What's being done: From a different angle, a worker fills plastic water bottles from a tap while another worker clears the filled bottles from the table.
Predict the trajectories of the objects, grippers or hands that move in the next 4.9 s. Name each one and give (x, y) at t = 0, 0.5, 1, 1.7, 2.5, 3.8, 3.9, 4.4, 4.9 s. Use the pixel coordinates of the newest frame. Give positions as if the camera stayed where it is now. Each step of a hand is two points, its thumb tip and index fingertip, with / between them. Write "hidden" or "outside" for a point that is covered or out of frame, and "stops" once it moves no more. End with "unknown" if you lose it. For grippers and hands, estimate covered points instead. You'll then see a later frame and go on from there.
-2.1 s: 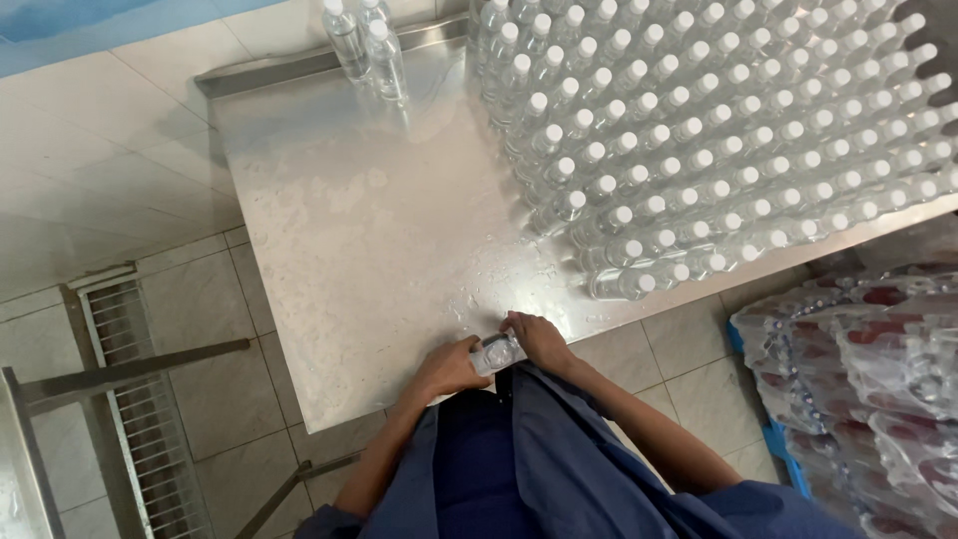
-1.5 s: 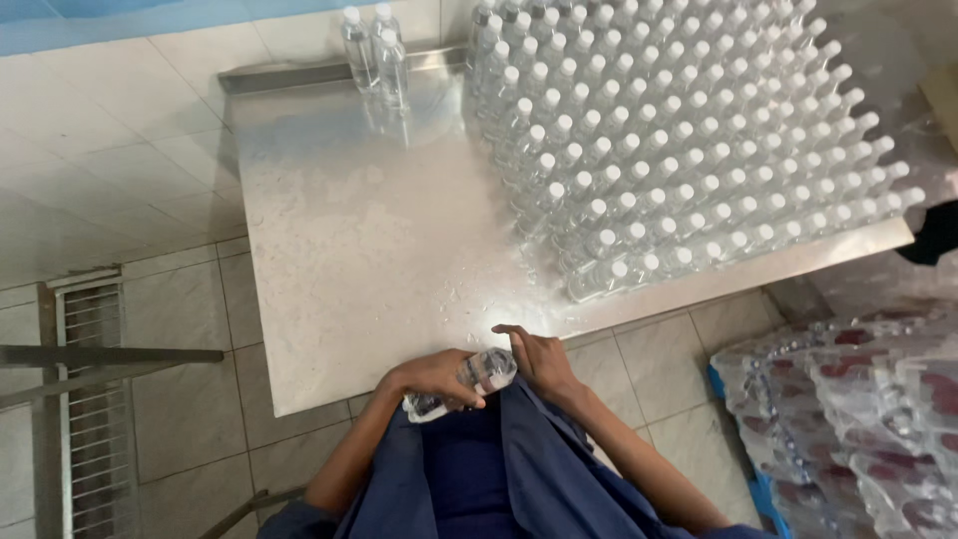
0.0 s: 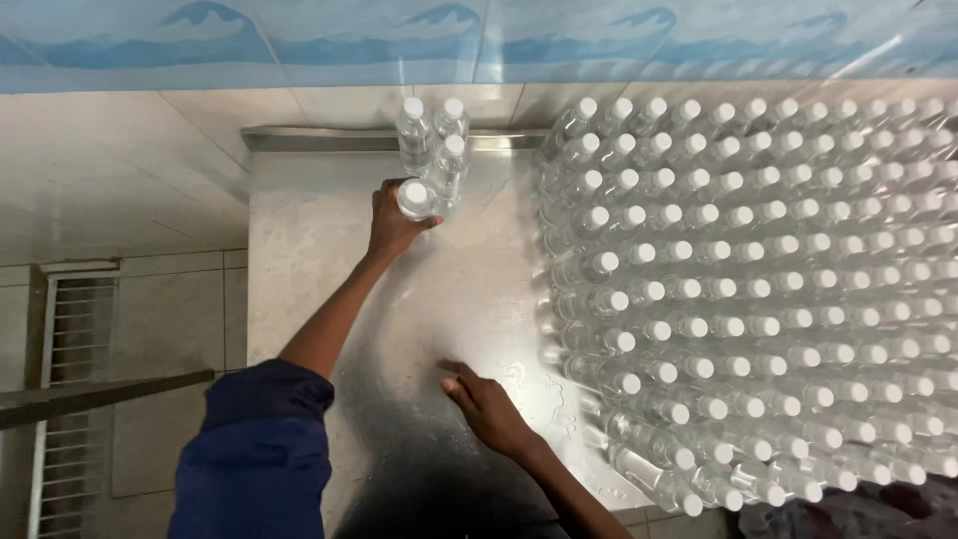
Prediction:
clear water bottle with white cap: (415, 202) (414, 181) stops
clear water bottle with white cap: (596, 340) (596, 340) (596, 340) (596, 340) (509, 443) (441, 429) (441, 463) (445, 513) (448, 512)
left hand: (451, 230)/(420, 187) (445, 208)/(412, 163) (430, 218)/(350, 171) (274, 328)/(252, 298) outside/(489, 477) outside/(435, 470) outside/(439, 470) outside/(455, 520) outside/(443, 507)
right hand: (451, 393)/(441, 380) (456, 392)/(443, 398) (438, 494)/(440, 454) outside (532, 513)/(542, 478) outside/(476, 536) outside outside outside/(476, 529)

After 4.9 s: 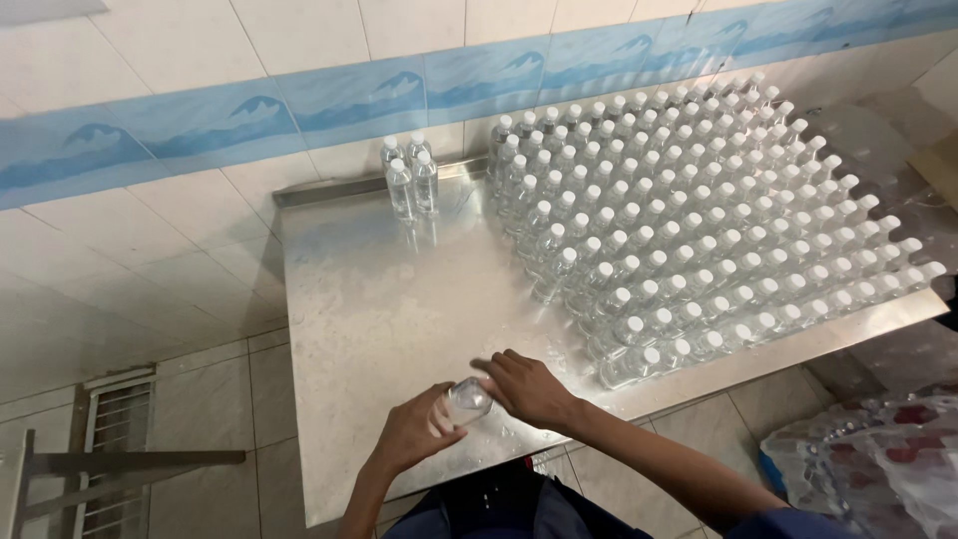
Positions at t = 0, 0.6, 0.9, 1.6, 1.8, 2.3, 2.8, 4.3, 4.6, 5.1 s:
clear water bottle with white cap: (461, 404) (464, 410) (457, 434) (443, 266) (434, 215) (431, 205) stops
clear water bottle with white cap: (552, 277) (552, 277) (552, 277) (552, 277) (552, 277) (552, 284) (500, 357) (475, 367) (470, 390) (475, 409)
left hand: (466, 439)/(455, 393) (468, 453)/(464, 403) (470, 469)/(482, 437) (468, 282)/(437, 255) (461, 225)/(427, 201) (466, 229)/(418, 203) (522, 395)/(508, 358) (502, 416)/(477, 364) (490, 420)/(482, 379) (479, 439)/(479, 397)
right hand: (485, 388)/(478, 378) (494, 390)/(484, 376) (502, 398)/(487, 402) (533, 345)/(531, 335) (545, 325)/(576, 316) (532, 296)/(559, 307) (494, 400)/(501, 384) (508, 375)/(497, 347) (502, 379)/(495, 373) (507, 415)/(492, 395)

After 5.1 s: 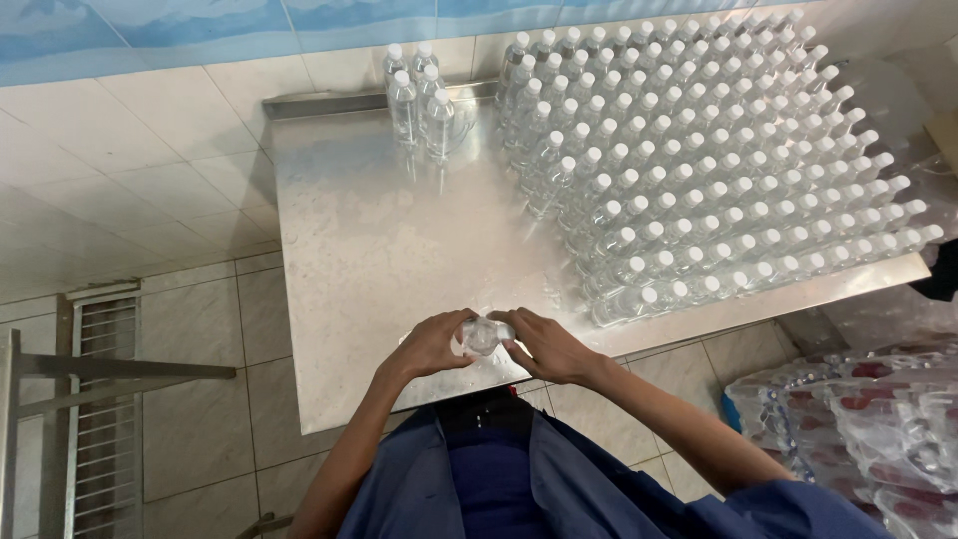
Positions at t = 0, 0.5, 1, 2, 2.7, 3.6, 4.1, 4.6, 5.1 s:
clear water bottle with white cap: (476, 337) (478, 353) (447, 376) (465, 294) (410, 143) (407, 131) stops
clear water bottle with white cap: (551, 187) (551, 187) (551, 187) (551, 187) (551, 187) (553, 191) (475, 288) (484, 326) (491, 338)
left hand: (476, 367)/(477, 328) (481, 388)/(484, 349) (462, 418)/(490, 376) (472, 315)/(484, 281) (429, 171)/(393, 128) (467, 277)/(423, 248) (505, 315)/(482, 281) (504, 364)/(490, 318) (495, 373)/(490, 333)
right hand: (507, 344)/(492, 325) (503, 356)/(488, 336) (502, 391)/(485, 365) (517, 302)/(509, 326) (435, 156)/(451, 126) (530, 192)/(568, 200) (471, 327)/(486, 312) (523, 322)/(500, 312) (520, 338)/(502, 325)

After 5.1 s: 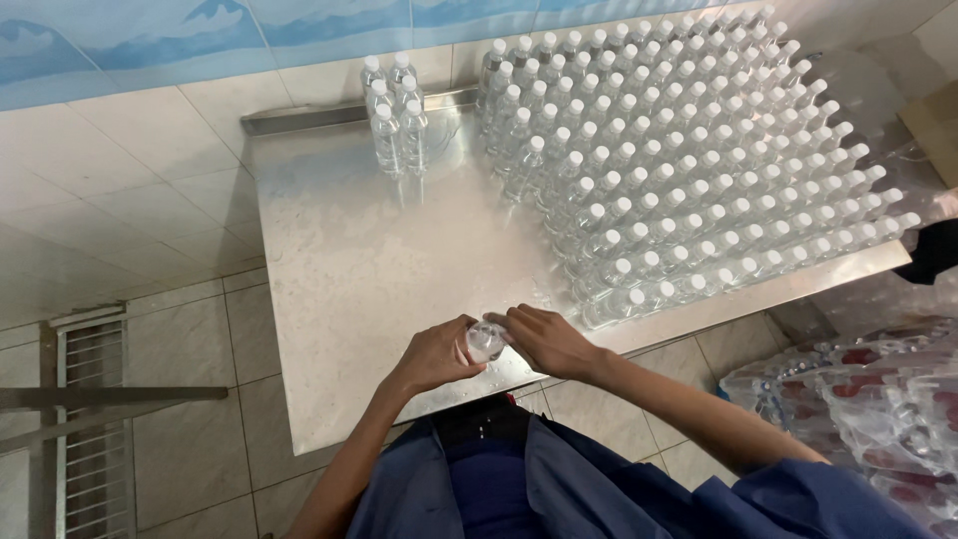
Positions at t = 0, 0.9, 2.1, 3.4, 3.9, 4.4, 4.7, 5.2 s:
clear water bottle with white cap: (479, 343) (463, 381) (419, 160) stops
clear water bottle with white cap: (522, 169) (522, 169) (522, 169) (467, 283) (419, 300) (425, 293) (423, 279) (430, 283)
left hand: (485, 378)/(478, 338) (482, 425)/(489, 385) (452, 177)/(415, 149) (485, 310)/(476, 276) (443, 312)/(429, 294) (447, 308)/(436, 288) (446, 302)/(437, 281) (466, 331)/(432, 263)
right hand: (508, 341)/(489, 329) (504, 390)/(486, 367) (518, 237)/(543, 223) (455, 327)/(468, 309) (521, 313)/(516, 312) (508, 329)/(502, 326) (505, 332)/(499, 329) (498, 331)/(494, 313)

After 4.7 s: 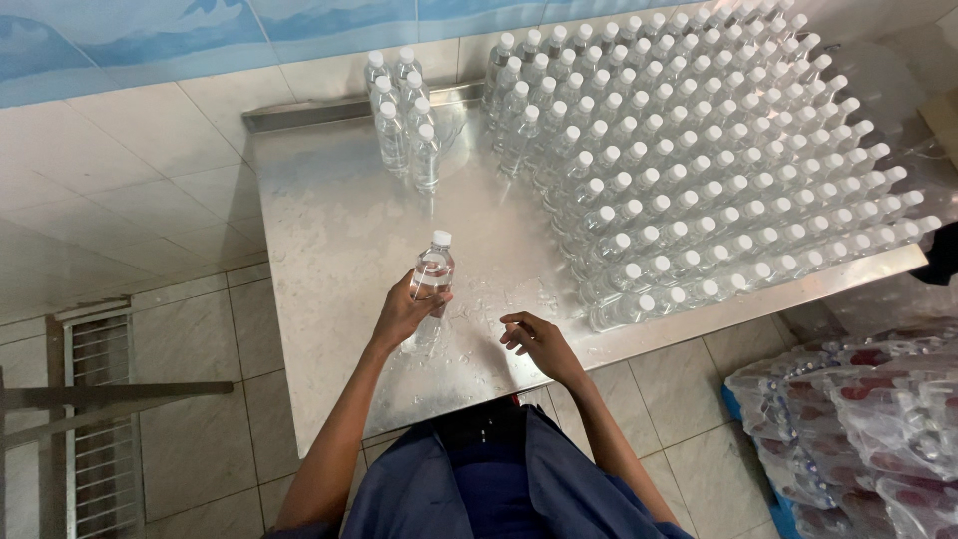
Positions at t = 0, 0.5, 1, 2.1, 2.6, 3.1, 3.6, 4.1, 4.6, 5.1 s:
clear water bottle with white cap: (428, 281) (436, 286) (460, 346) (448, 402) (450, 329) (387, 187) (397, 159) stops
clear water bottle with white cap: (518, 141) (518, 141) (518, 141) (518, 141) (518, 141) (518, 141) (516, 162) (440, 302) (455, 380) (474, 377)
left hand: (451, 304)/(441, 283) (472, 336)/(437, 265) (475, 384)/(470, 334) (468, 435)/(486, 410) (456, 346)/(479, 326) (418, 204)/(381, 170) (427, 192)/(362, 151) (462, 326)/(454, 309) (468, 426)/(471, 384) (484, 425)/(482, 371)
right hand: (511, 335)/(504, 331) (504, 335)/(500, 316) (495, 341)/(480, 321) (498, 396)/(493, 381) (496, 336)/(504, 355) (507, 188)/(541, 173) (498, 175)/(530, 170) (453, 345)/(454, 333) (497, 370)/(488, 356) (518, 378)/(498, 355)

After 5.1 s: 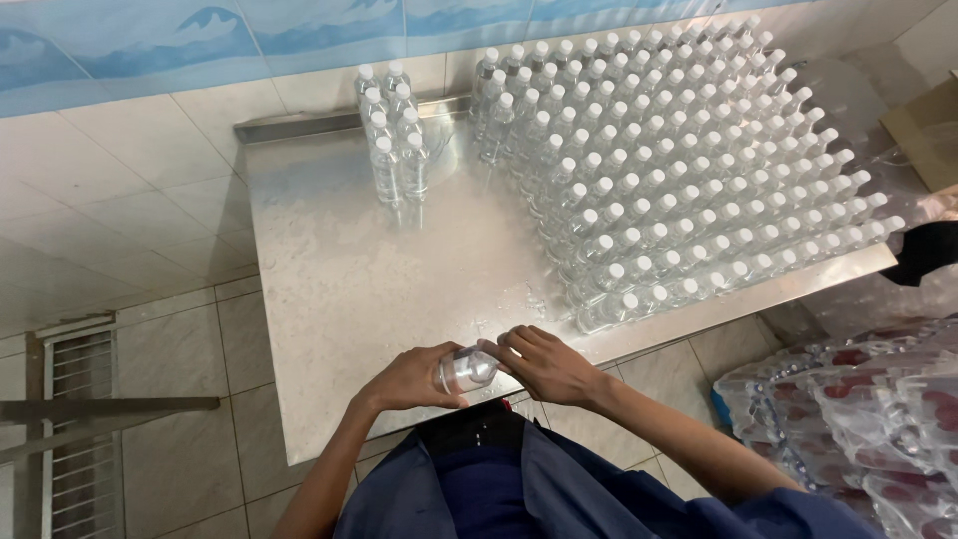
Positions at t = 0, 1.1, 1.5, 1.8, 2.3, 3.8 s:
clear water bottle with white cap: (461, 370) (449, 382) (454, 343) (441, 270) (391, 181) (393, 197)
clear water bottle with white cap: (495, 127) (495, 127) (495, 127) (495, 127) (495, 127) (407, 322)
left hand: (471, 416)/(469, 366) (467, 425)/(476, 400) (465, 371)/(477, 334) (451, 302)/(443, 261) (419, 196)/(377, 177) (438, 330)/(415, 319)
right hand: (502, 369)/(483, 348) (503, 391)/(485, 365) (502, 340)/(506, 359) (505, 277)/(488, 301) (487, 119)/(514, 82) (508, 334)/(507, 320)

